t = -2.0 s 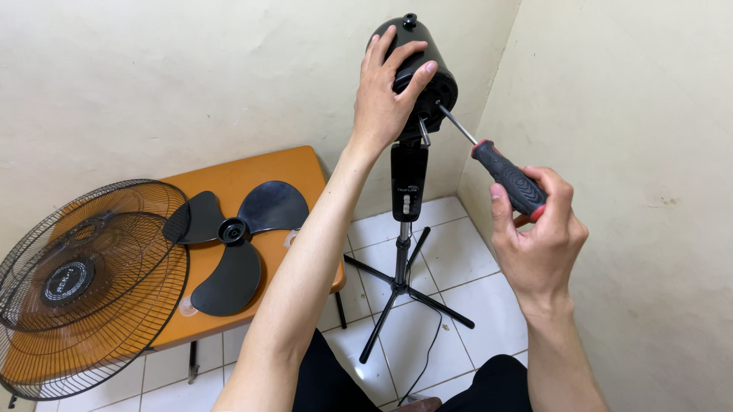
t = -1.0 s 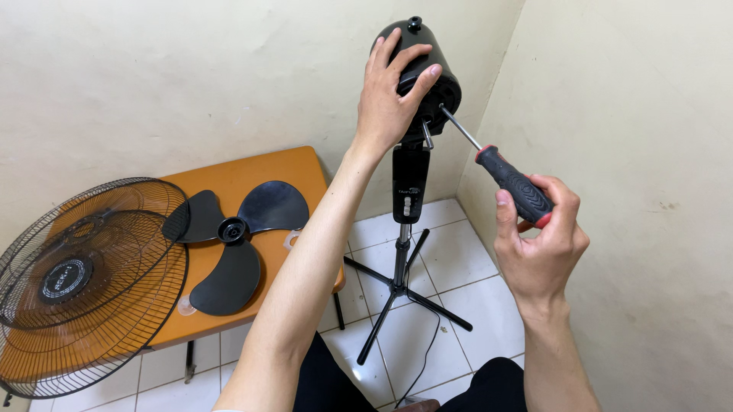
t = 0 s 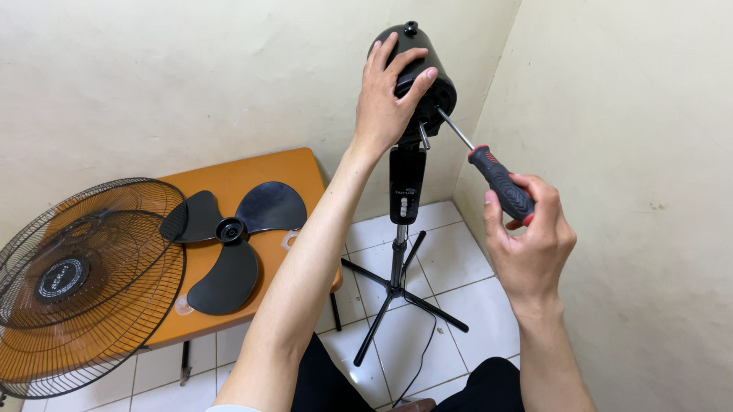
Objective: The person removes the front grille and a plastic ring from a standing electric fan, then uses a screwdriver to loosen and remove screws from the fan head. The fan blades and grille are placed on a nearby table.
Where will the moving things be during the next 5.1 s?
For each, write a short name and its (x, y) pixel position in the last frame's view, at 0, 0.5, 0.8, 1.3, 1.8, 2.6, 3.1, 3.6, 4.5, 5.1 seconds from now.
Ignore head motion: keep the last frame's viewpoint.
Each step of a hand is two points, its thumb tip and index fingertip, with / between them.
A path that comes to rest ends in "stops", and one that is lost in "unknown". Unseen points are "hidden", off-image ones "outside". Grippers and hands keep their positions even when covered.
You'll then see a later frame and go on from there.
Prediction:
red and black screwdriver: (489, 167) (487, 170) (502, 170) (511, 174) (447, 200) (368, 233) (355, 247) (356, 256) (326, 219) (329, 219)
small silver screw: (439, 110) (441, 108) (445, 102) (425, 101) (364, 146) (305, 210) (304, 228) (310, 239) hidden hidden
left hand: (435, 75)/(423, 54) (436, 74)/(425, 53) (434, 73)/(420, 49) (394, 120)/(391, 96) (360, 151)/(362, 140) (306, 213)/(305, 209) (306, 232)/(305, 229) (304, 244)/(302, 241) (300, 233)/(298, 231) (305, 239)/(303, 236)
right hand: (490, 193)/(521, 178) (487, 202)/(511, 183) (503, 203)/(530, 185) (532, 204)/(556, 187) (472, 222)/(486, 205) (384, 244)/(391, 231) (370, 254)/(375, 245) (373, 260)/(376, 255) (322, 231)/(326, 231) (322, 229)/(327, 229)

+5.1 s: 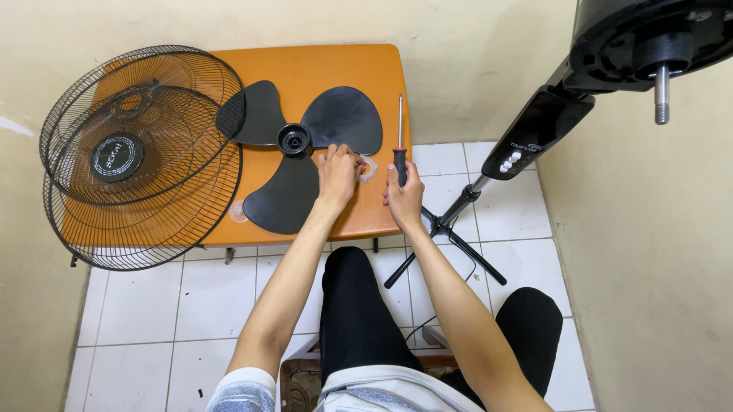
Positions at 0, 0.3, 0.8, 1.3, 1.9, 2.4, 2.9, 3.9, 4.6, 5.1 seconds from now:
red and black screwdriver: (400, 152) (399, 153) (430, 156) (494, 184) (689, 236) outside outside outside outside outside
small silver screw: hidden hidden hidden hidden hidden (727, 36) (727, 36) outside outside outside
left hand: (363, 169)/(361, 165) (362, 167)/(359, 163) (390, 170)/(383, 167) (444, 157)/(440, 149) (612, 43)/outside (661, 148)/outside (669, 145)/outside (596, 50)/outside (595, 51)/outside (593, 52)/outside
right hand: (390, 165)/(392, 164) (389, 166)/(392, 166) (420, 171)/(418, 170) (481, 221)/(496, 188) (669, 284)/(728, 263) outside outside outside outside outside

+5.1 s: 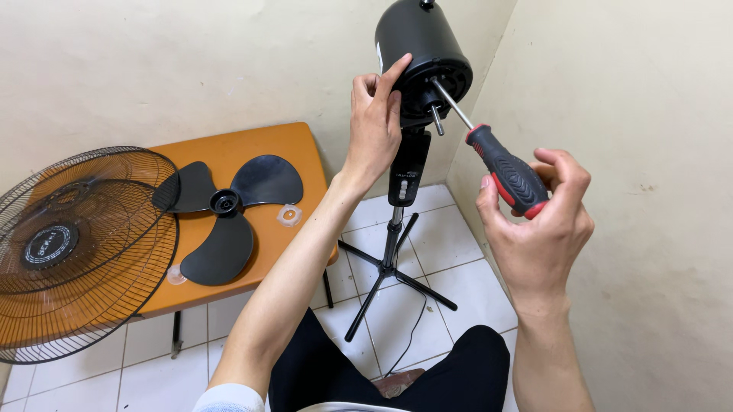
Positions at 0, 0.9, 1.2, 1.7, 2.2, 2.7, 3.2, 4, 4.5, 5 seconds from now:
right hand: (492, 176)/(546, 160) (492, 180)/(544, 159) (488, 177)/(533, 159) (489, 171)/(527, 152) (484, 176)/(525, 151) (497, 176)/(545, 156) (507, 177)/(552, 159) (493, 184)/(538, 165) (494, 178)/(545, 157) (498, 178)/(543, 159)

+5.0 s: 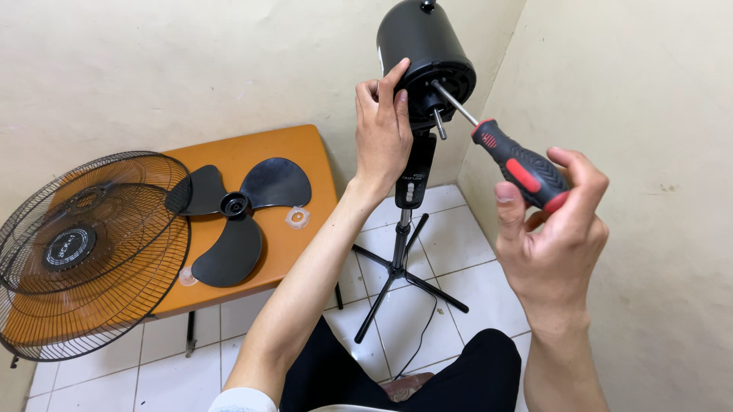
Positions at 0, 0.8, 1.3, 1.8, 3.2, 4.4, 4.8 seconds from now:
small silver screw: (435, 82) (436, 82) (435, 83) (436, 84) (433, 81) (428, 86) (422, 95)
left hand: (402, 93)/(403, 61) (401, 92)/(402, 59) (401, 94)/(402, 60) (400, 95)/(401, 61) (396, 90)/(398, 58) (422, 90)/(421, 75) (416, 101)/(416, 88)
right hand: (503, 180)/(548, 160) (510, 179)/(550, 159) (511, 181)/(570, 152) (518, 176)/(561, 159) (504, 179)/(552, 155) (514, 185)/(552, 166) (528, 189)/(558, 171)

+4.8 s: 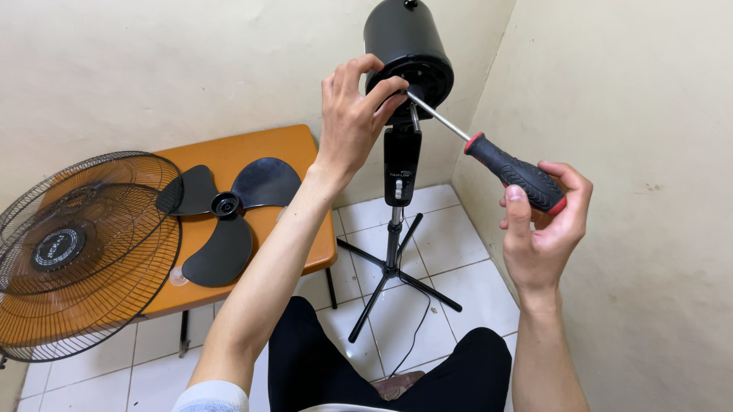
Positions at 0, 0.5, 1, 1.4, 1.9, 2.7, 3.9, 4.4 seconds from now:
red and black screwdriver: (488, 154) (425, 177) (364, 202) (349, 185) (330, 191) (317, 205) (329, 200) (368, 175)
small silver screw: (407, 92) (350, 115) (308, 142) (293, 161) (289, 188) (295, 220) hidden hidden
left hand: (402, 98)/(401, 85) (350, 118)/(346, 109) (309, 147)/(302, 139) (295, 168)/(291, 160) (289, 195)/(288, 186) (296, 222)/(297, 213) (293, 210)/(287, 204) (326, 151)/(310, 120)
right hand: (513, 186)/(544, 167) (449, 207)/(467, 187) (366, 221)/(374, 207) (353, 201)/(352, 193) (328, 199)/(323, 200) (301, 219)/(311, 219) (324, 215)/(325, 201) (366, 207)/(371, 174)

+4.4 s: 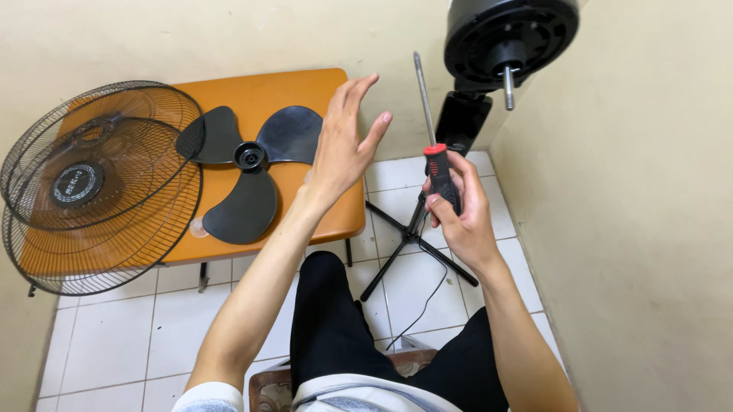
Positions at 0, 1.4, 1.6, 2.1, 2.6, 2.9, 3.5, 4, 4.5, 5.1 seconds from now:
red and black screwdriver: (435, 153) (552, 173) (564, 167) (586, 163) (589, 163) (583, 160) (589, 160) (582, 164) stops
left hand: (388, 118)/(373, 76) (483, 53)/(477, 33) (485, 54)/(480, 35) (483, 53)/(478, 35) (485, 51)/(479, 35) (487, 52)/(480, 34) (485, 54)/(479, 35) (479, 54)/(474, 35) stops
right hand: (429, 192)/(439, 152) (550, 202)/(569, 171) (565, 195)/(578, 165) (563, 202)/(640, 170) (569, 205)/(654, 194) (570, 207)/(638, 189) (577, 212)/(651, 184) (568, 213)/(649, 187) (570, 212)/(635, 186) (569, 205)/(619, 189)

